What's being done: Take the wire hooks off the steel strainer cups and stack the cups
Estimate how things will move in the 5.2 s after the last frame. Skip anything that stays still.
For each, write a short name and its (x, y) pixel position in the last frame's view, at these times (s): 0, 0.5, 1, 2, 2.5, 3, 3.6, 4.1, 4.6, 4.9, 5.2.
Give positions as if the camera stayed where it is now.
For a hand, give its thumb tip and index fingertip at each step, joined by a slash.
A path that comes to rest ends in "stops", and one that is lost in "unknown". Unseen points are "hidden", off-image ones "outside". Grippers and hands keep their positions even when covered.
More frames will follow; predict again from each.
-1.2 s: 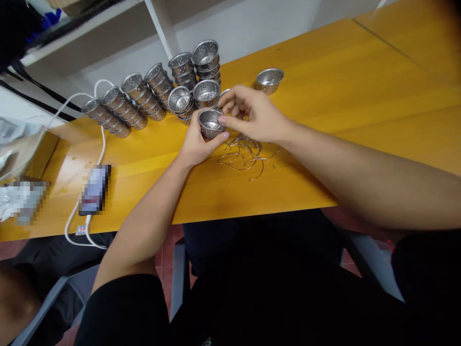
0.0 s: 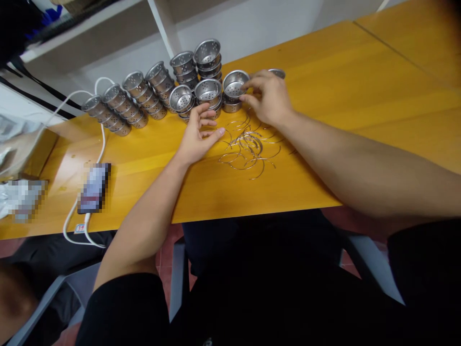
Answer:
steel strainer cup: (274, 76) (267, 80) (272, 63) (213, 116) (207, 119) (204, 121) (204, 121) (207, 123) (215, 125) stops
curved wire hook: hidden hidden hidden hidden hidden (241, 135) (240, 134) (234, 106) (223, 113) (224, 114) (221, 117)
left hand: (223, 132)/(213, 103) (219, 135)/(209, 107) (219, 134)/(210, 108) (219, 136)/(211, 110) (218, 137)/(210, 107) (220, 141)/(208, 109) (217, 140)/(208, 106) (222, 142)/(210, 108) (228, 142)/(214, 110) (232, 143)/(215, 111) (230, 139)/(215, 116)
right hand: (238, 98)/(236, 94) (253, 83)/(254, 69) (276, 76)/(268, 73) (247, 137)/(244, 141) (246, 138)/(244, 139) (245, 140)/(244, 138) (242, 138)/(244, 139) (232, 117)/(239, 112) (219, 122)/(227, 119) (220, 121)/(225, 119) (210, 121)/(220, 117)

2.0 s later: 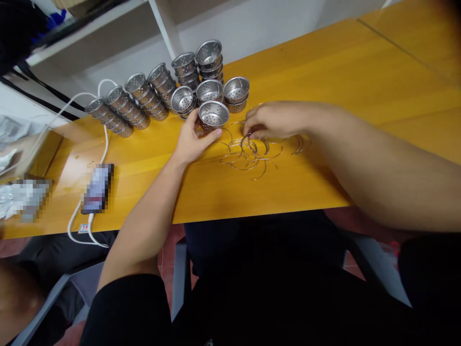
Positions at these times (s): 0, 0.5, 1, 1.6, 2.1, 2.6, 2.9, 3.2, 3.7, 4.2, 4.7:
steel strainer cup: (214, 116) (209, 120) (206, 121) (205, 122) (209, 124) (216, 126) (219, 126) (218, 127) (217, 127) stops
curved wire hook: hidden hidden (243, 135) (242, 134) (235, 106) (225, 113) (226, 114) (223, 117) (223, 122) (221, 123) (220, 119)
left hand: (220, 136)/(212, 110) (219, 137)/(211, 107) (222, 141)/(209, 109) (219, 140)/(209, 106) (223, 142)/(211, 108) (229, 142)/(215, 110) (234, 143)/(216, 111) (231, 139)/(216, 116) (231, 144)/(220, 113) (231, 142)/(221, 114) (229, 142)/(218, 110)
right hand: (249, 137)/(246, 141) (248, 138)/(246, 139) (246, 140)/(246, 138) (244, 138)/(246, 139) (233, 117)/(240, 112) (221, 122)/(229, 119) (221, 121)/(227, 119) (211, 121)/(221, 117) (214, 130)/(228, 120) (212, 133)/(228, 122) (214, 128)/(223, 118)

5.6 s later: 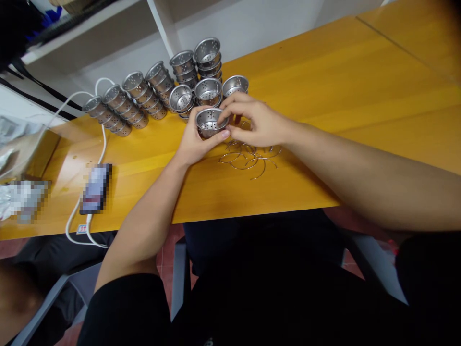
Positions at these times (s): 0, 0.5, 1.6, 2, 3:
steel strainer cup: (212, 122) (245, 70) (237, 85) (237, 86) (238, 89)
left hand: (225, 140)/(214, 106) (220, 133)/(211, 105) (221, 134)/(213, 111) (221, 134)/(215, 112) (221, 134)/(215, 116)
right hand: (219, 138)/(220, 129) (243, 82)/(246, 78) (226, 108)/(232, 93) (225, 109)/(235, 102) (227, 114)/(236, 73)

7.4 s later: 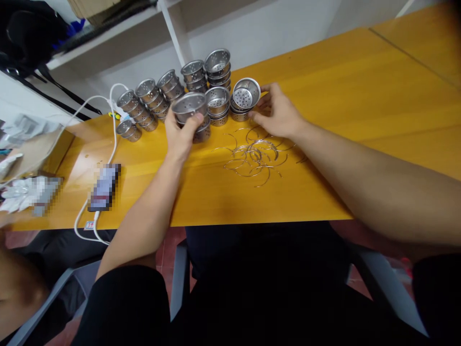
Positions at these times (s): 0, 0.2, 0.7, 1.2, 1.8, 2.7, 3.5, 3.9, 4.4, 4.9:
short stack of steel strainer cups: (192, 115) (204, 132) (203, 133) (202, 132) (202, 132) (205, 134) (211, 153) stops
curved wire hook: hidden hidden hidden hidden hidden hidden hidden (252, 138) (249, 133) (244, 123)
left hand: (207, 108)/(190, 97) (213, 130)/(206, 119) (213, 133)/(204, 121) (209, 135)/(201, 118) (210, 136)/(199, 119) (215, 140)/(203, 119) (211, 139)/(202, 120) (211, 144)/(206, 122) (206, 133)/(201, 108) (208, 133)/(203, 115)
right hand: (241, 117)/(251, 95) (240, 118)/(249, 94) (240, 117)/(249, 93) (243, 110)/(248, 89) (248, 109)/(251, 91) (270, 113)/(265, 116) (260, 146)/(255, 149) (261, 145)/(259, 146) (257, 141)/(252, 142) (245, 132)/(245, 127)

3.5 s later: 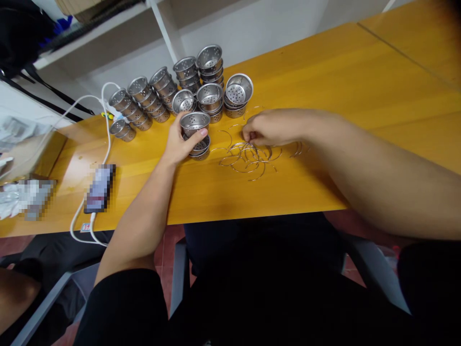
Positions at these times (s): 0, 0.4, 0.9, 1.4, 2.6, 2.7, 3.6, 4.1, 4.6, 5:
steel strainer cup: (194, 126) (198, 127) (189, 119) (196, 122) (201, 122) (207, 124) (209, 123) stops
curved wire hook: hidden (246, 135) (243, 129) (238, 120) (217, 108) (219, 111) (215, 117) (213, 117) (215, 123) (215, 123)
left hand: (205, 137)/(196, 119) (205, 142)/(200, 120) (200, 131)/(194, 106) (202, 132)/(197, 113) (215, 142)/(197, 105) (221, 145)/(204, 107) (222, 135)/(211, 109) (215, 133)/(208, 111) (220, 139)/(212, 109) (219, 139)/(212, 110)
right hand: (254, 143)/(249, 145) (255, 141)/(254, 143) (251, 138)/(246, 139) (239, 129)/(239, 124) (207, 112)/(224, 115) (206, 114)/(223, 116) (207, 116)/(216, 117) (215, 128)/(215, 118) (211, 133)/(221, 122) (209, 134)/(221, 123)

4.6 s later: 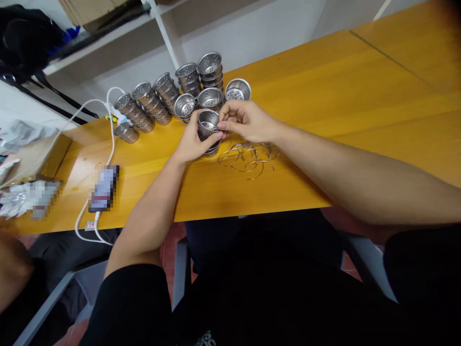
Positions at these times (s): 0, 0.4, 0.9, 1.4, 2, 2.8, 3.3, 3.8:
steel strainer cup: (209, 123) (209, 122) (208, 122) (207, 119) (207, 121) (153, 110) (170, 123) (174, 124)
left hand: (220, 140)/(212, 112) (219, 140)/(212, 113) (217, 139)/(209, 111) (215, 136)/(206, 107) (216, 136)/(208, 109) (166, 106)/(144, 103) (179, 128)/(162, 121) (174, 127)/(159, 117)
right hand: (212, 134)/(221, 123) (210, 135)/(221, 124) (212, 129)/(217, 119) (217, 132)/(210, 123) (213, 137)/(208, 130) (218, 134)/(213, 125) (218, 149)/(209, 141) (218, 151)/(216, 148)

